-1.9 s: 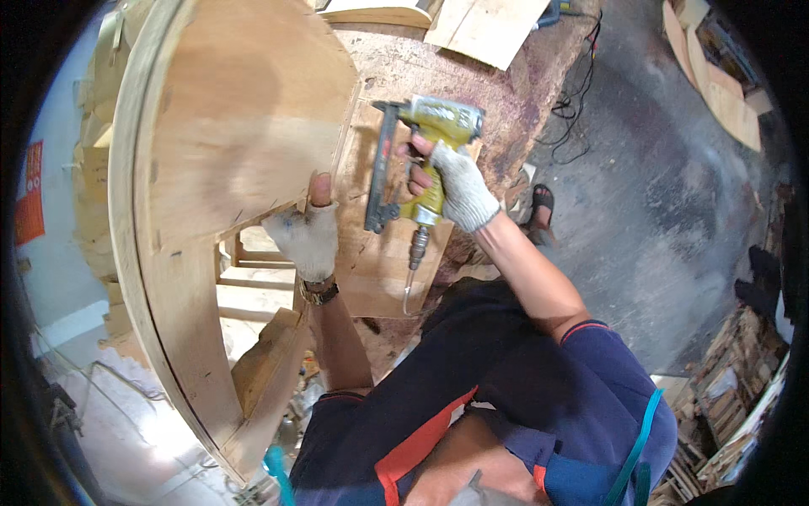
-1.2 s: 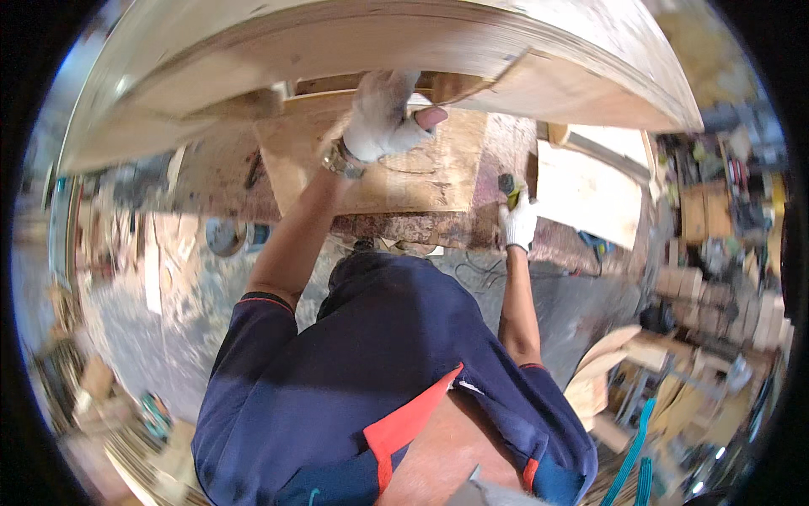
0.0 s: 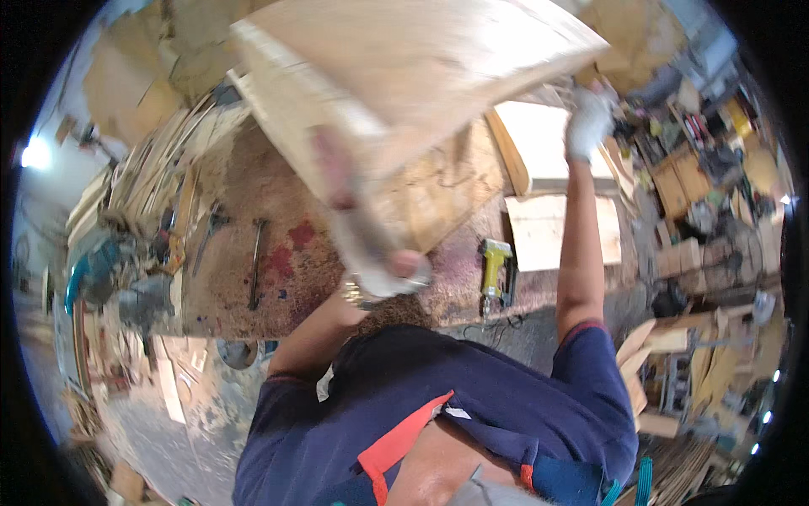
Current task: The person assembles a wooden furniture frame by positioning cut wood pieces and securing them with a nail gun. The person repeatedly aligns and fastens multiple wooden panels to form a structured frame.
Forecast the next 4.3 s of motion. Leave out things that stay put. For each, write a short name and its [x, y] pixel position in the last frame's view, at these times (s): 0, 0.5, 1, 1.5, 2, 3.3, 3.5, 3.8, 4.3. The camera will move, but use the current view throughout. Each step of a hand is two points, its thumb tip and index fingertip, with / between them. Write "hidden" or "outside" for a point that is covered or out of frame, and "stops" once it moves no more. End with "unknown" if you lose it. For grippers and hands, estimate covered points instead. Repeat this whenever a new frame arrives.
wooden furniture frame: [404, 95] [355, 123] [337, 116] [329, 102] [330, 100] [373, 159] [355, 178] [341, 185] [342, 204]
dark-handled hammer: [257, 262] [250, 258] [225, 262] hidden hidden hidden hidden hidden hidden
left hand: [419, 264]/[324, 169] [270, 252]/[250, 249] [226, 277]/[214, 270] [254, 66]/[237, 67] [245, 78]/[230, 78] [216, 252]/[184, 259] [225, 282]/[200, 289] [209, 212]/[203, 199] [247, 209]/[236, 221]
right hand: [583, 84]/[581, 78] [627, 136]/[636, 66] [442, 49]/[482, 16] [481, 140]/[558, 107] [624, 271]/[630, 253] [592, 33]/[594, 31] [588, 93]/[587, 80] [356, 233]/[356, 222] [308, 272]/[318, 265]

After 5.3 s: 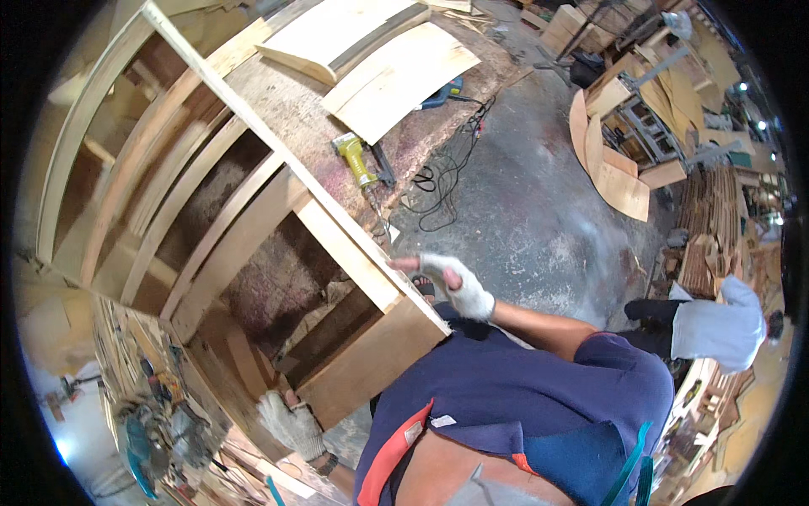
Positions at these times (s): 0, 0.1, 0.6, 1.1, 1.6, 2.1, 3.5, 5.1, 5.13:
wooden furniture frame: [234, 240] [230, 237] [202, 233] [229, 244] [239, 250] stops
curved plywood panel: [399, 78] [399, 78] [399, 78] [396, 76] [516, 232] [419, 313] [349, 328] [338, 328] [338, 327]
left hand: [291, 388]/[283, 393] [284, 389]/[281, 398] [245, 361]/[247, 364] [255, 344]/[261, 356] [345, 331]/[321, 327] [442, 354]/[430, 340] [307, 349]/[264, 319] [299, 348]/[257, 320] [298, 349]/[255, 320]
right hand: [439, 275]/[397, 260] [430, 293]/[392, 270] [390, 145]/[383, 147] [403, 91]/[400, 90] [509, 265]/[508, 270] [440, 387]/[442, 372] [388, 252]/[385, 245] [376, 265]/[394, 233] [377, 269]/[398, 234]

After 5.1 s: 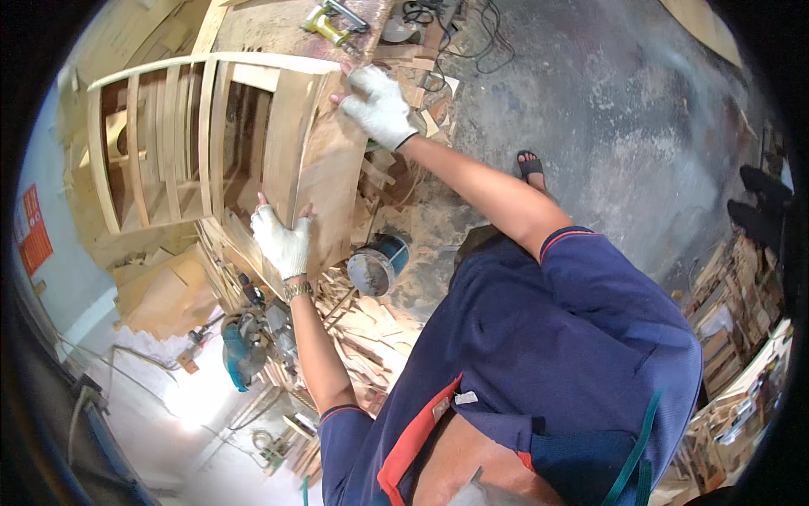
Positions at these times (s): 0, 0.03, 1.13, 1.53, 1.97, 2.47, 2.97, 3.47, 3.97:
curved plywood panel: [329, 177] [330, 176] [303, 159] [311, 163] [319, 160] [306, 146] [326, 156] [312, 151] [294, 169]
left hand: [307, 208]/[258, 194] [307, 210]/[258, 195] [273, 222]/[227, 220] [288, 220]/[237, 215] [289, 233]/[246, 221] [253, 274]/[214, 284] [276, 205]/[246, 229] [282, 219]/[274, 255] [284, 211]/[277, 271]
right hand: [334, 104]/[347, 69] [335, 107]/[352, 68] [349, 106]/[356, 109] [355, 104]/[364, 104] [361, 105]/[368, 73] [365, 88]/[356, 65] [356, 72]/[353, 50] [358, 75]/[353, 58] [357, 57]/[352, 34]

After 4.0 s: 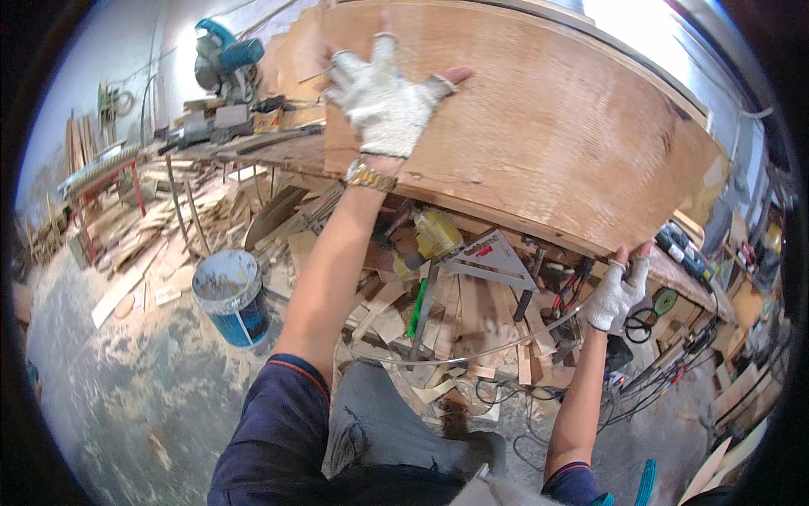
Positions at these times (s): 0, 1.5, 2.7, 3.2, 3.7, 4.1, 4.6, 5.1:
curved plywood panel: [518, 120] [526, 115] [522, 116] [554, 140] [581, 156] [589, 149] stops
left hand: [465, 78]/[386, 16] [452, 64]/[357, 18] [510, 114]/[475, 26] [538, 93]/[490, 6] [514, 79]/outside [507, 77]/outside unknown
right hand: [622, 250]/[648, 241] [657, 257]/[681, 246] [640, 262]/[659, 253] [619, 252]/[643, 243] [628, 265]/[643, 244] [687, 193]/[708, 178] [670, 146]/[686, 134] [668, 148]/[684, 136]

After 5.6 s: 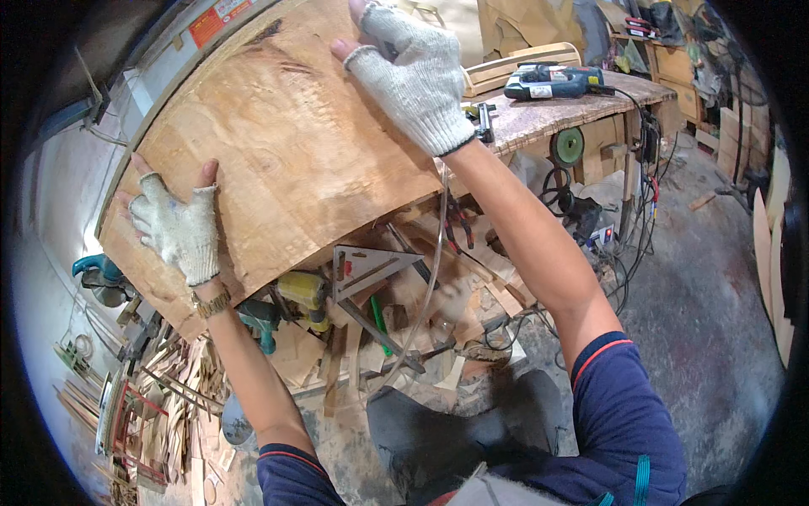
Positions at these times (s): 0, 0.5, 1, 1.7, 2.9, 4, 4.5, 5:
yellow pneumatic nail gun: [479, 120] [449, 122] [471, 101] outside [102, 264] [93, 366] [99, 330] [107, 340]
curved plywood panel: [272, 152] [280, 160] [279, 172] hidden [190, 238] [180, 249] [179, 276] [181, 278]
right hand: [343, 45]/[352, 8] [418, 92]/[433, 86] [450, 105]/[449, 95] [400, 4]/outside [135, 193]/[118, 157] [87, 281]/[81, 259] [109, 260]/[107, 231] [111, 275]/[105, 246]

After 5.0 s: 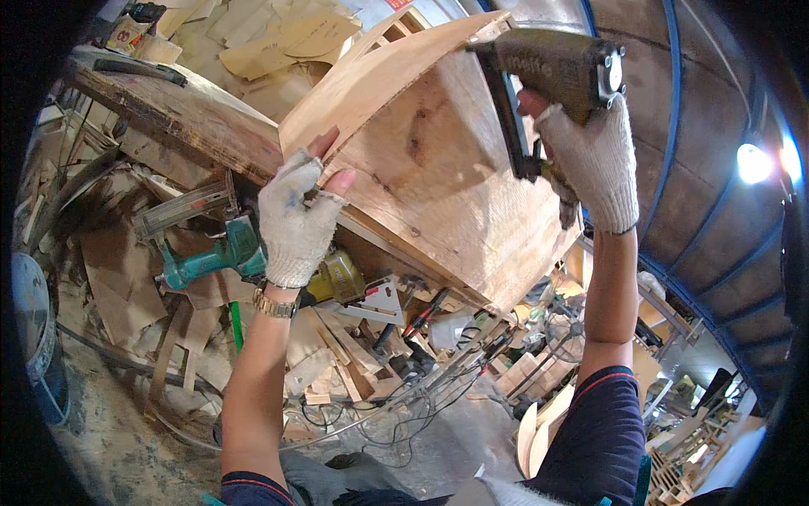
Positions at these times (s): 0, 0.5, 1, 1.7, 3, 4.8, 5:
yellow pneumatic nail gun: [550, 91] [531, 111] [507, 147] [521, 226] [471, 173] [375, 271] [361, 268]
curved plywood panel: [449, 183] [433, 189] [425, 191] [437, 183] [394, 184] stops
left hand: [354, 174]/[326, 173] [362, 179]/[330, 182] [361, 180]/[333, 180] [323, 174]/[306, 158] [352, 178]/[310, 133] [362, 117]/[368, 68] [384, 145]/[380, 68]
right hand: [524, 97]/[524, 78] [495, 122]/[514, 93] [474, 182]/[493, 142] [506, 262]/[512, 218] [427, 235]/[477, 173] [360, 300]/[387, 217] [346, 286]/[368, 210]

